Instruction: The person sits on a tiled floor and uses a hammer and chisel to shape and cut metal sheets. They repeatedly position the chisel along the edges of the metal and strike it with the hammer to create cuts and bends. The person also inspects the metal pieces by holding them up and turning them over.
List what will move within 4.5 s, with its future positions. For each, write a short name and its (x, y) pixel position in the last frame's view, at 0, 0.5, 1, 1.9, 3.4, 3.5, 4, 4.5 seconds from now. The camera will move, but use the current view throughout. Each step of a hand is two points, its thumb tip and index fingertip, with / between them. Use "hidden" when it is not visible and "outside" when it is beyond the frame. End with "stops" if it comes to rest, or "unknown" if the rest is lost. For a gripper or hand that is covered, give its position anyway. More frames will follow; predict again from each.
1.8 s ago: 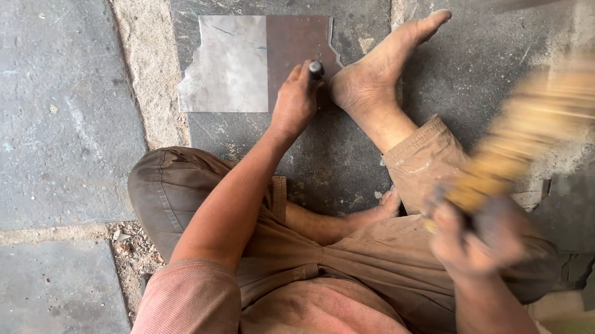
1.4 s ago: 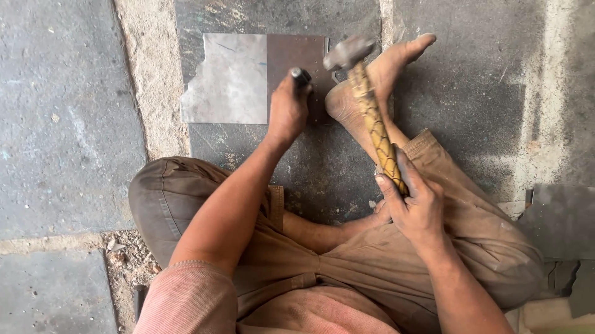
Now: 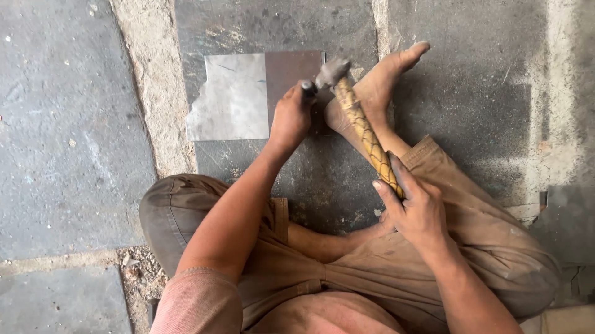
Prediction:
hammer with yellow patterned handle: (362, 128) (378, 114) (478, 131) (382, 109) (377, 103) (377, 100) (412, 92) (374, 103)
dark steel chisel: (307, 92) (298, 83) (301, 86) (297, 72) (300, 69) (299, 69) (304, 73) (296, 60)
left hand: (310, 97)/(309, 85) (306, 90)/(300, 83) (308, 92)/(303, 86) (304, 81)/(302, 74) (306, 77)/(302, 71) (306, 77)/(302, 71) (309, 81)/(304, 69) (305, 68)/(300, 63)
right hand: (378, 185)/(392, 154) (386, 189)/(401, 156) (412, 199)/(423, 174) (387, 179)/(406, 150) (384, 174)/(403, 146) (384, 174)/(402, 146) (395, 179)/(412, 149) (382, 170)/(400, 144)

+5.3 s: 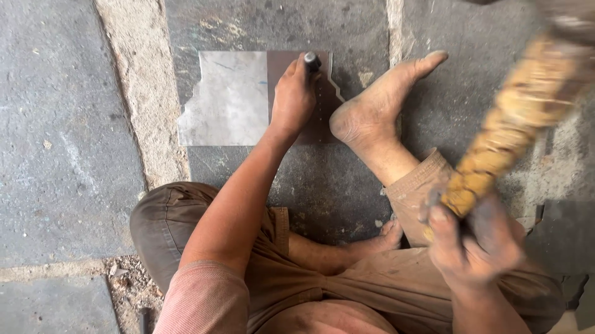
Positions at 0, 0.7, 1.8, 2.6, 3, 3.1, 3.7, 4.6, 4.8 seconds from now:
hammer with yellow patterned handle: (516, 116) (480, 76) (380, 133) (348, 277) (346, 295) (349, 295) (353, 268) stops
dark steel chisel: (311, 65) (302, 37) (297, 32) (245, 93) (221, 121) (230, 119) (273, 128) (321, 138) (322, 138)
brown metal template plate: (302, 97) (302, 97) (302, 97) (302, 97) (302, 97) (302, 97) (418, 91) (348, 96) (350, 97)
grey metal sheet with notched corners: (261, 99) (261, 99) (261, 99) (261, 99) (273, 101) (282, 99) (374, 95) (374, 98) (379, 97)
left hand: (313, 74)/(309, 57) (310, 40)/(304, 33) (305, 26)/(297, 15) (184, 100)/(184, 101) (237, 124)/(241, 126) (247, 120)/(248, 122) (316, 139)/(315, 116) (321, 148)/(325, 113) (325, 147)/(330, 110)
right hand: (435, 199)/(448, 171) (439, 183)/(457, 153) (382, 185)/(397, 161) (344, 297)/(353, 264) (348, 330)/(356, 285) (351, 331)/(360, 285) (417, 116)/(470, 107) (366, 124)/(412, 111) (383, 114)/(423, 108)

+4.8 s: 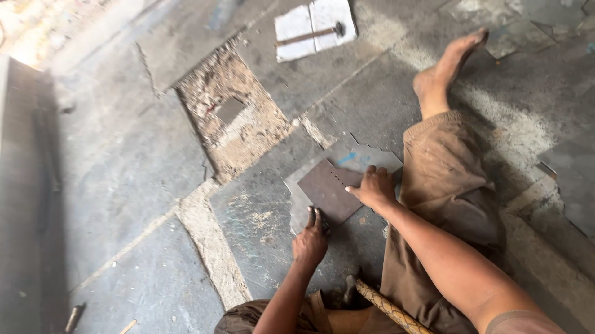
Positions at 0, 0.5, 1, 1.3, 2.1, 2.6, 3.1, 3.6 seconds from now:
dark steel chisel: (322, 225) (306, 245) (280, 247) (284, 239) (303, 236) (302, 233) (300, 234) (296, 233)
brown metal template plate: (331, 190) (312, 203) (310, 213) (313, 204) (324, 195) (325, 193) (327, 193) (329, 197)
left hand: (328, 230)/(316, 206) (295, 215)/(308, 222) (290, 245)/(284, 245) (292, 235)/(283, 231) (310, 245)/(294, 223) (305, 241)/(297, 221) stops
right hand: (345, 186)/(370, 167) (325, 220)/(327, 203) (331, 234)/(330, 204) (326, 238)/(321, 199) (346, 217)/(340, 186) (360, 209)/(346, 189) (364, 209)/(349, 193) (367, 210)/(352, 195)

